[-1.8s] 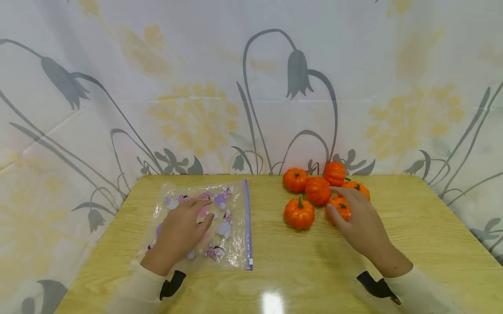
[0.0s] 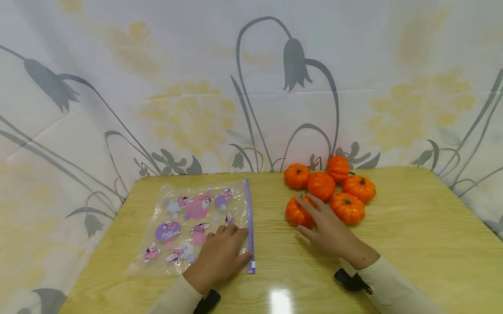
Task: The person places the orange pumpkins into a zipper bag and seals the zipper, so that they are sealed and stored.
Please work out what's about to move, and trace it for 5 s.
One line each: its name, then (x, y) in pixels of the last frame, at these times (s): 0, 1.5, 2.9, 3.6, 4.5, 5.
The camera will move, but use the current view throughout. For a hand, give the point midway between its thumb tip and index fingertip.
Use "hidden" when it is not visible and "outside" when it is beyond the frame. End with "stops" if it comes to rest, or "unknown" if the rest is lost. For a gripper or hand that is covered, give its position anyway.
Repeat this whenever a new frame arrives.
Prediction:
clear cartoon-print zipper bag: (197, 228) (201, 232) (207, 239) (205, 241) stops
small orange pumpkin: (299, 212) (295, 222) stops
left hand: (253, 241) (259, 251) (264, 247) (261, 251) (266, 257) (263, 255)

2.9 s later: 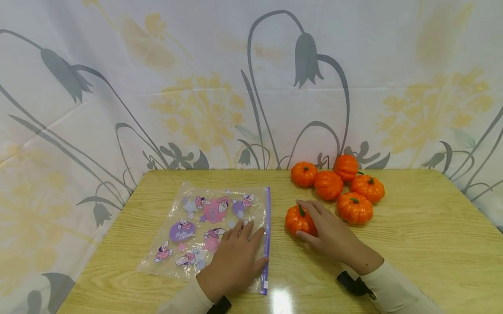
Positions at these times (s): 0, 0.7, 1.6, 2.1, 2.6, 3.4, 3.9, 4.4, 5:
left hand: (269, 243) (266, 247) (271, 254) (268, 251) (267, 252) (270, 254) (271, 254) (272, 252) (270, 241)

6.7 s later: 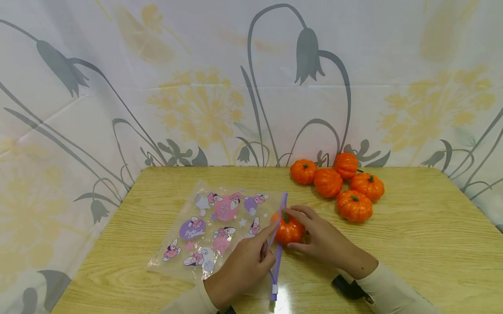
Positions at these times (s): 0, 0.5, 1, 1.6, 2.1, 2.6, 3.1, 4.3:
small orange pumpkin: (288, 227) (287, 229) (286, 228) (284, 228) (283, 226) (283, 224) (281, 221) (271, 216)
left hand: (277, 236) (276, 236) (278, 238) (280, 240) (284, 243) (288, 254) (285, 257) (285, 248)
right hand: (287, 227) (286, 228) (288, 228) (287, 228) (289, 226) (291, 224) (291, 221) (297, 213)

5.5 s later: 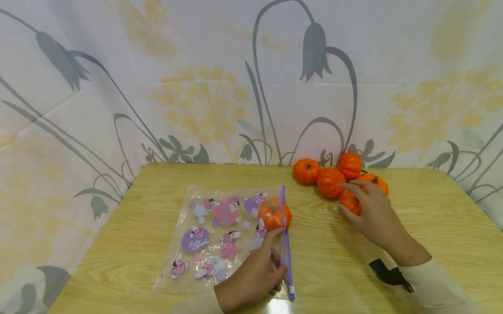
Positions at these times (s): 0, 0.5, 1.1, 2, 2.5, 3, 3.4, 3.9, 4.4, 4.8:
small orange pumpkin: (354, 203) (356, 205) (358, 205) (352, 206) (331, 208) (320, 215) (317, 219) (314, 223) (310, 228) (307, 230)
right hand: (340, 198) (347, 198) (352, 199) (348, 202) (330, 205) (319, 212) (315, 216) (312, 220) (308, 227) (308, 227)

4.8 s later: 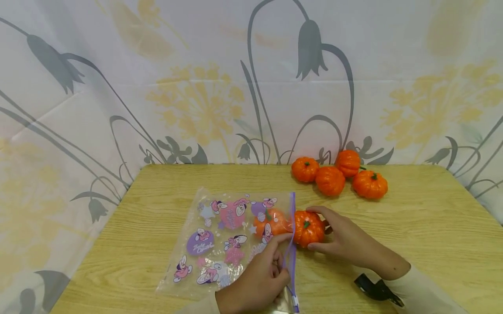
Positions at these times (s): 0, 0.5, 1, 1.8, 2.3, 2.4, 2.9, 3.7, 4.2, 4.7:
small orange pumpkin: (307, 229) (304, 230) (301, 231) (294, 227) (290, 228) (289, 228) (284, 228) stops
right hand: (308, 226) (304, 228) (304, 228) (304, 226) (306, 230) (305, 231) (304, 229) (312, 223) (316, 219) (321, 213)

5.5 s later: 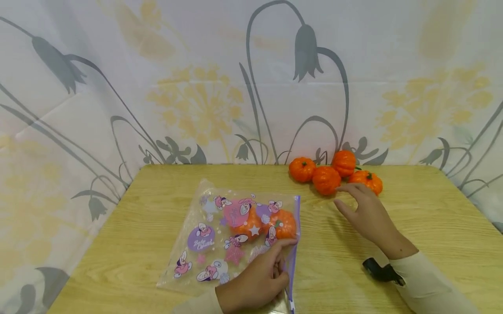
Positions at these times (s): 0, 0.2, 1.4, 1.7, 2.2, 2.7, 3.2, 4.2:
small orange pumpkin: (366, 182) (366, 182) (364, 185) (364, 184) (365, 185) (363, 188) (357, 194) (350, 200)
right hand: (336, 196) (340, 193) (358, 186) (360, 187) (361, 192) (361, 193) (356, 197) (347, 195)

